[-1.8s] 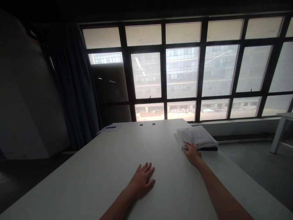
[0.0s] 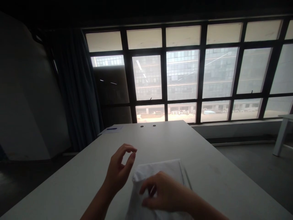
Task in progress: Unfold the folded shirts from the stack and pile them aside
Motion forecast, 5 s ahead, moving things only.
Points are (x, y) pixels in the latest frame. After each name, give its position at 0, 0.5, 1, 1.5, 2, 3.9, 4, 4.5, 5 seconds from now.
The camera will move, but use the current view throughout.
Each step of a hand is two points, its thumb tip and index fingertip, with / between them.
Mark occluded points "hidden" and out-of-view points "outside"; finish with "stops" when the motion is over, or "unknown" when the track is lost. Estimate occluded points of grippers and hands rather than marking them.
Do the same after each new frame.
white shirt: (159, 180) (167, 180) (151, 190) (149, 195) (161, 182) (147, 172) (147, 175) (137, 184) (136, 179)
left hand: (134, 153)/(136, 152) (155, 173)/(157, 160) (132, 165)/(131, 156) (138, 192)/(144, 170) (138, 170)/(143, 166) (112, 149)/(110, 151) (113, 155)/(112, 155) outside/(164, 171) (147, 175)/(150, 155)
right hand: (145, 207)/(141, 197) (180, 146)/(179, 135) (172, 152)/(171, 148) (158, 196)/(152, 189) (195, 138)/(194, 136) unknown

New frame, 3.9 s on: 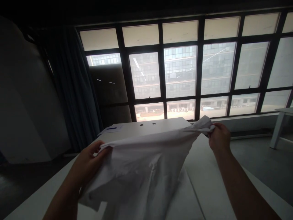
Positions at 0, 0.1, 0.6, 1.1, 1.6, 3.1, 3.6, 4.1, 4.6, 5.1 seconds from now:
white shirt: (146, 168) (146, 172) (137, 179) (136, 174) (130, 178) hidden hidden (74, 175) stops
white shirt: hidden hidden hidden (169, 193) (169, 193) (169, 193) (169, 193) (161, 179) (155, 179) (175, 163)
left hand: (111, 148)/(110, 150) (113, 154)/(111, 154) (168, 216)/(164, 167) (148, 172)/(150, 152) (149, 189)/(147, 166) unknown

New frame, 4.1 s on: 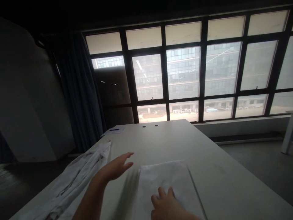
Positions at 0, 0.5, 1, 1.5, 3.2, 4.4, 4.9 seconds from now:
white shirt: (165, 185) (159, 185) (180, 168) (158, 178) (167, 185) (169, 170) (161, 172)
left hand: (125, 164)/(126, 155) (140, 161)/(142, 155) (151, 179)/(156, 169) (125, 157)/(123, 153) (168, 178)/(174, 174) (146, 166)/(139, 166) (116, 156)/(111, 157)
right hand: (154, 216)/(156, 214) (160, 196)/(161, 194) unknown

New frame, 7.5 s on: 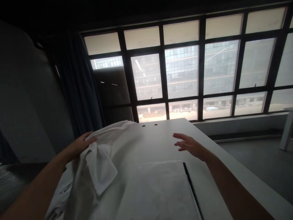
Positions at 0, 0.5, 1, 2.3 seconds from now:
white shirt: (164, 188) (164, 188) (164, 184) (161, 168)
right hand: (178, 144)/(174, 136) (166, 206)/(167, 193) (160, 215)/(161, 217) (189, 134)/(189, 137)

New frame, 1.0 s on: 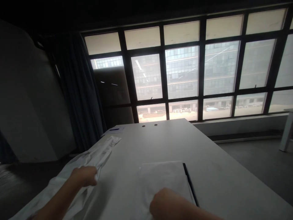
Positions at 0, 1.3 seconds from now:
white shirt: (164, 185) (160, 168)
right hand: (159, 216)/(161, 218) (189, 134)/(189, 138)

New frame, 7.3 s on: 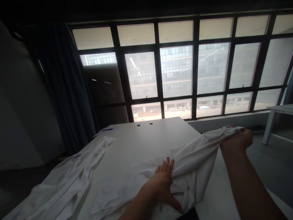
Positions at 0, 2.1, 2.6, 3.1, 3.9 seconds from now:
white shirt: (167, 174) (98, 171) (84, 177) (73, 180) (73, 180)
dark navy shirt: (189, 215) (189, 215) (189, 215) (163, 184) (177, 180)
right hand: (241, 128)/(239, 130) (163, 127)/(164, 131) (130, 178)/(131, 172) (155, 215)/(157, 216) (169, 142)/(169, 144)

